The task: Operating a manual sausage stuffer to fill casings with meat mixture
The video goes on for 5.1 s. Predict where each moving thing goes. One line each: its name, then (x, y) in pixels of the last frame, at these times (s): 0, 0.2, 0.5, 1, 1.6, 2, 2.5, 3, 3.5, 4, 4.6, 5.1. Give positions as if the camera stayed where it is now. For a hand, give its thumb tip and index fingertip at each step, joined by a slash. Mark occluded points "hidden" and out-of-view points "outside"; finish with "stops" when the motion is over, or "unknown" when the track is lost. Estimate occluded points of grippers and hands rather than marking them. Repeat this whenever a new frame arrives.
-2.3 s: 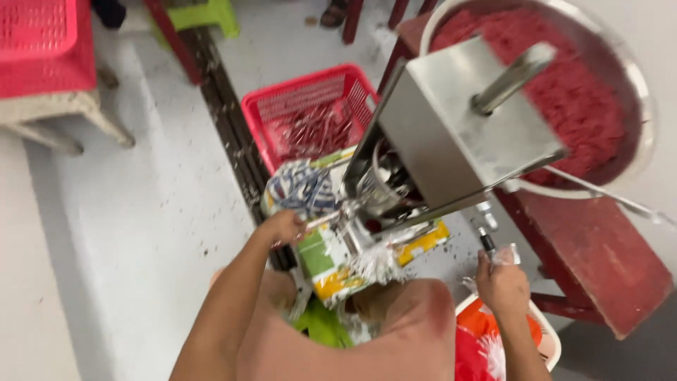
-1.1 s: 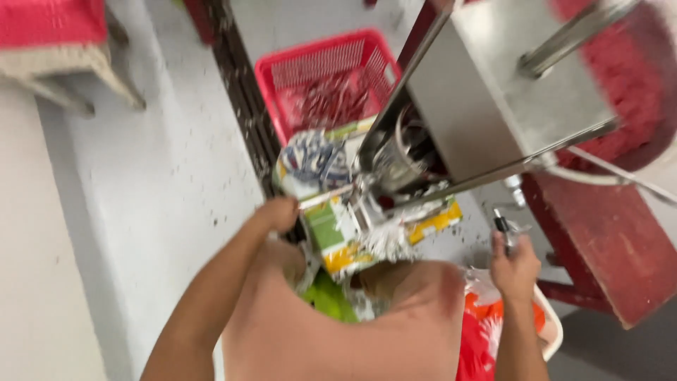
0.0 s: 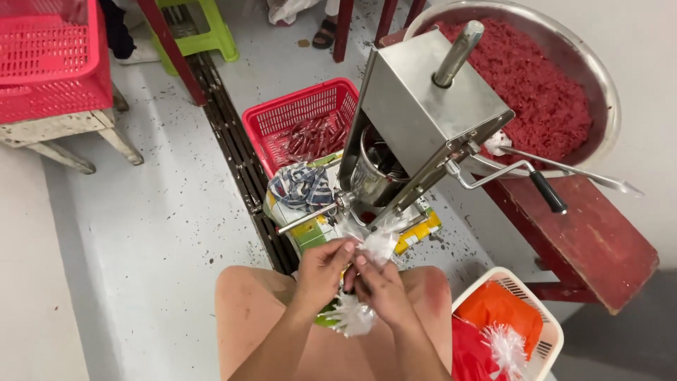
metal crank with black grip: (537, 180) (537, 180) (537, 180) (537, 180) (537, 180) (537, 180) (537, 180) (539, 181) (529, 195) (443, 236) (402, 276) (400, 280)
bundle of clear plastic casings: (365, 277) (362, 290) (369, 286) (364, 275) (361, 274) (426, 300) (554, 273) (550, 256) (536, 252) (455, 280) (434, 322) (417, 330)
clear sausage casing: hidden hidden (346, 243) (341, 240) (343, 253) (265, 237) (261, 241) (275, 238) (288, 231) (300, 226) (306, 220) (291, 227)
left hand: (357, 249)/(367, 253) (348, 246)/(355, 249) (344, 235)/(357, 229) (341, 237)/(349, 231) (339, 250)/(349, 236) (278, 233)/(275, 229) (260, 241)/(257, 239) (276, 241)/(276, 237) (298, 234)/(284, 241) (295, 238)/(293, 238) (312, 222)/(305, 231) (301, 228)/(297, 235)
right hand: (359, 260)/(348, 277) (355, 264)/(344, 275) (359, 267)/(344, 271) (348, 271)/(335, 277) (342, 272)/(332, 292) (434, 265)/(418, 264) (589, 224)/(583, 229) (559, 197)/(570, 191) (532, 212)/(545, 204) (435, 251)/(445, 260) (418, 325)/(411, 330) (408, 313)/(406, 325)

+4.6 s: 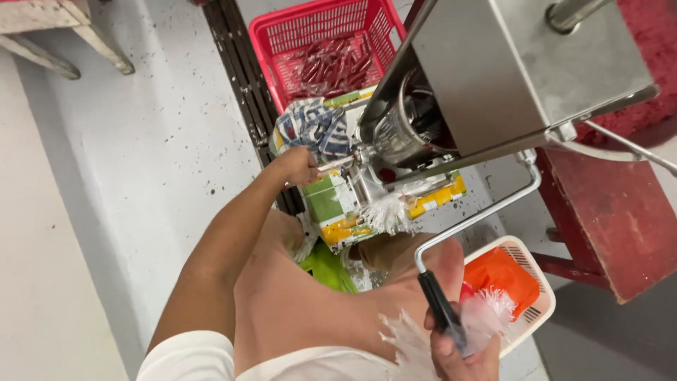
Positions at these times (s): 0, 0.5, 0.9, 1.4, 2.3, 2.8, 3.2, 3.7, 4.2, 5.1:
metal crank with black grip: (431, 286) (421, 276) (495, 220) stops
bundle of clear plastic casings: (455, 333) (430, 329) (425, 308) (401, 246) (384, 252) (371, 237) (364, 269) (355, 288) (353, 291) (493, 295)
clear sausage casing: (315, 170) (298, 177) (263, 162) hidden hidden hidden hidden hidden hidden hidden
clear sausage casing: hidden hidden hidden hidden hidden hidden hidden (348, 246) (348, 259) (265, 190)
left hand: (322, 174)/(313, 182) (309, 180)/(304, 186) (256, 165)/(267, 172) (388, 271)/(387, 255) (370, 286)/(368, 268) (375, 242)/(362, 219) (363, 243)/(360, 218) (344, 239)/(343, 227) (350, 241)/(356, 234) (266, 193)/(265, 189)
right hand: (438, 340)/(424, 331) (424, 313)/(417, 317) (444, 271)/(432, 279) (415, 198)/(398, 192) (383, 234)/(368, 234) (358, 254)/(354, 254) (358, 257)/(347, 261) (369, 267)/(346, 278) (358, 254)/(347, 269) (517, 261)/(508, 261)

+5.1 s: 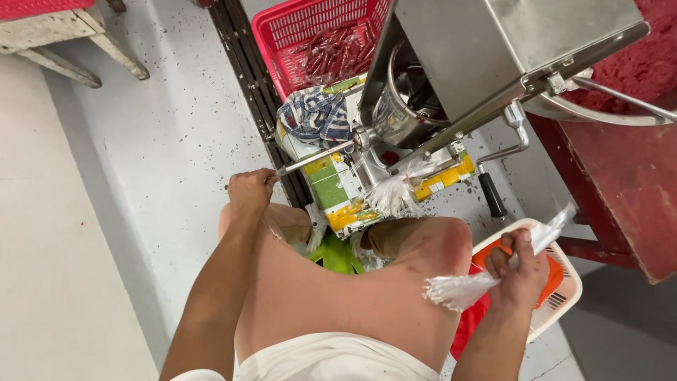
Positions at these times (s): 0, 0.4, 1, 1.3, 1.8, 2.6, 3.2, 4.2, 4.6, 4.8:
metal crank with black grip: (487, 184) (488, 183) (414, 240) (521, 226) (486, 223) (440, 220) (470, 192) stops
bundle of clear plastic casings: (502, 270) (503, 229) (429, 277) (562, 283) (524, 283) (467, 283) (437, 287) (383, 253) (380, 258) (373, 270)
clear sausage casing: (273, 177) (283, 171) (318, 157) (320, 157) (288, 175) (297, 163) hidden hidden hidden hidden
left hand: (274, 180)/(274, 175) (284, 179)/(282, 171) (307, 171)/(313, 171) (312, 161)/(305, 170) (300, 174)/(299, 176) (307, 167)/(299, 171) (280, 133)/(273, 148) (363, 219)/(360, 217) (327, 196)/(334, 188) (320, 204)/(337, 185)
right hand: (527, 233)/(517, 234) (498, 204)/(511, 196) (411, 283)/(425, 292) (532, 318)/(534, 276) unknown

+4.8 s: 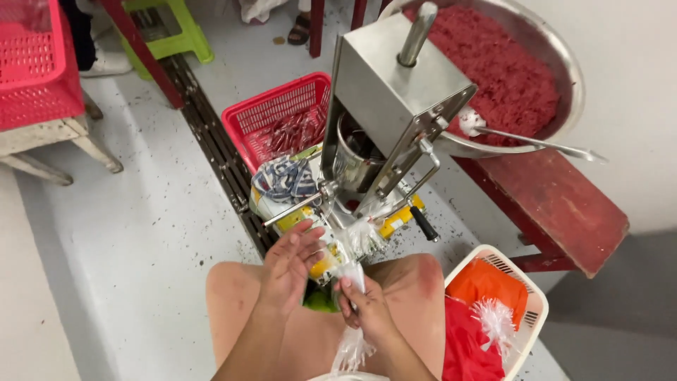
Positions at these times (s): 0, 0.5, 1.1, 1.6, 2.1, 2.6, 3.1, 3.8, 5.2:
bundle of clear plastic casings: (352, 296) (351, 300) (350, 299) (362, 276) (329, 278) (346, 274) (448, 254) (435, 253) hidden
clear sausage casing: hidden hidden (292, 250) (280, 242) (299, 265) (286, 265) (259, 236) (262, 233) (289, 220)
left hand: (298, 239)/(310, 224) (290, 239)/(304, 223) (285, 235)/(297, 235) (288, 241)/(292, 241) (308, 254)/(309, 250) (283, 244)/(280, 241) (258, 241)/(256, 236) (260, 237)/(260, 234) (285, 226)/(285, 227)
right hand: (343, 278)/(336, 290) (342, 285)/(336, 295) (340, 295)/(331, 293) (344, 269)/(344, 264) (303, 273)/(307, 270) (325, 261)/(330, 253) (436, 233)/(443, 227) (423, 234)/(429, 234) unknown

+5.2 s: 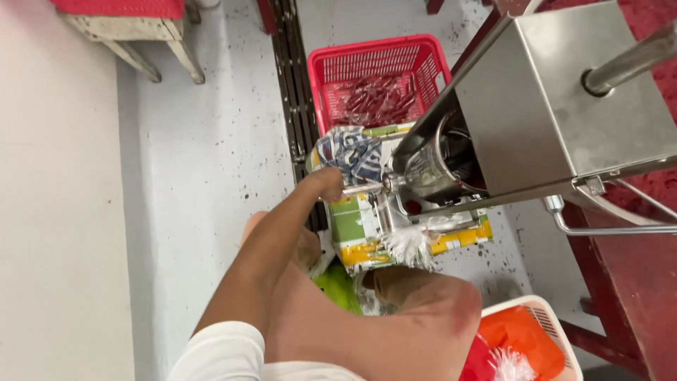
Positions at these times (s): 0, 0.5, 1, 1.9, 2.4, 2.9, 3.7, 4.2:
metal crank with black grip: hidden hidden (468, 315) (459, 271) stops
bundle of clear plastic casings: hidden hidden (492, 357) (369, 314) (365, 309) (361, 319) (355, 317) (424, 350)
clear sausage casing: (344, 192) (313, 201) (309, 200) hidden hidden hidden hidden hidden
clear sausage casing: hidden hidden hidden hidden hidden (361, 250) (346, 259) (299, 198)
left hand: (338, 197)/(338, 197) (328, 201)/(328, 194) (301, 202)/(300, 207) (376, 244)/(384, 245) (360, 244)/(365, 245) (360, 244)/(360, 228) (339, 248)/(348, 243) (297, 200)/(293, 198)

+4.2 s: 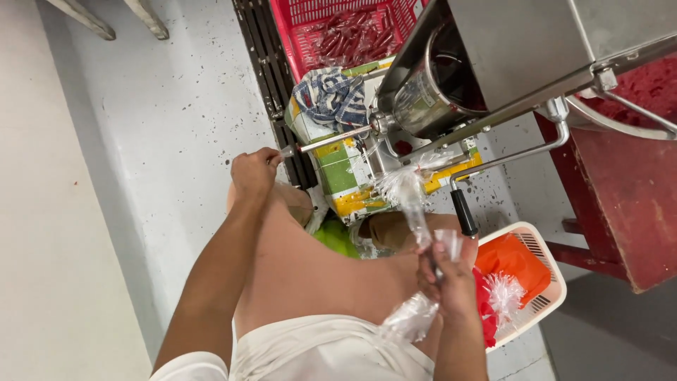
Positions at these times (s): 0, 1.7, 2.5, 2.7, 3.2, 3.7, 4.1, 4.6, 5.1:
metal crank with black grip: (460, 202) (667, 146) (666, 149) (675, 148) (438, 226) stops
bundle of clear plastic casings: (428, 284) (655, 206) (635, 242) (656, 318) (408, 300) (353, 269) (359, 276) (351, 277) (371, 251)
clear sausage casing: (284, 153) (337, 140) (314, 148) (306, 150) (307, 3) hidden hidden hidden hidden
clear sausage casing: hidden hidden hidden hidden hidden hidden (337, 228) (319, 220) (344, 231)
left hand: (282, 155)/(278, 153) (336, 148)/(322, 150) (321, 147)/(310, 156) (298, 155)/(297, 156) (353, 49)/(319, 2) (295, 202)/(336, 208) (340, 234)/(356, 226) (303, 210)/(321, 205) (340, 234)/(347, 225)
right hand: (440, 242)/(422, 246) (640, 187)/(656, 183) (580, 208)/(588, 207) (666, 363)/(614, 332) (431, 278)/(433, 275) (355, 256)/(334, 239) (351, 266)/(351, 288) (346, 270)/(344, 280) (352, 240)/(354, 217)

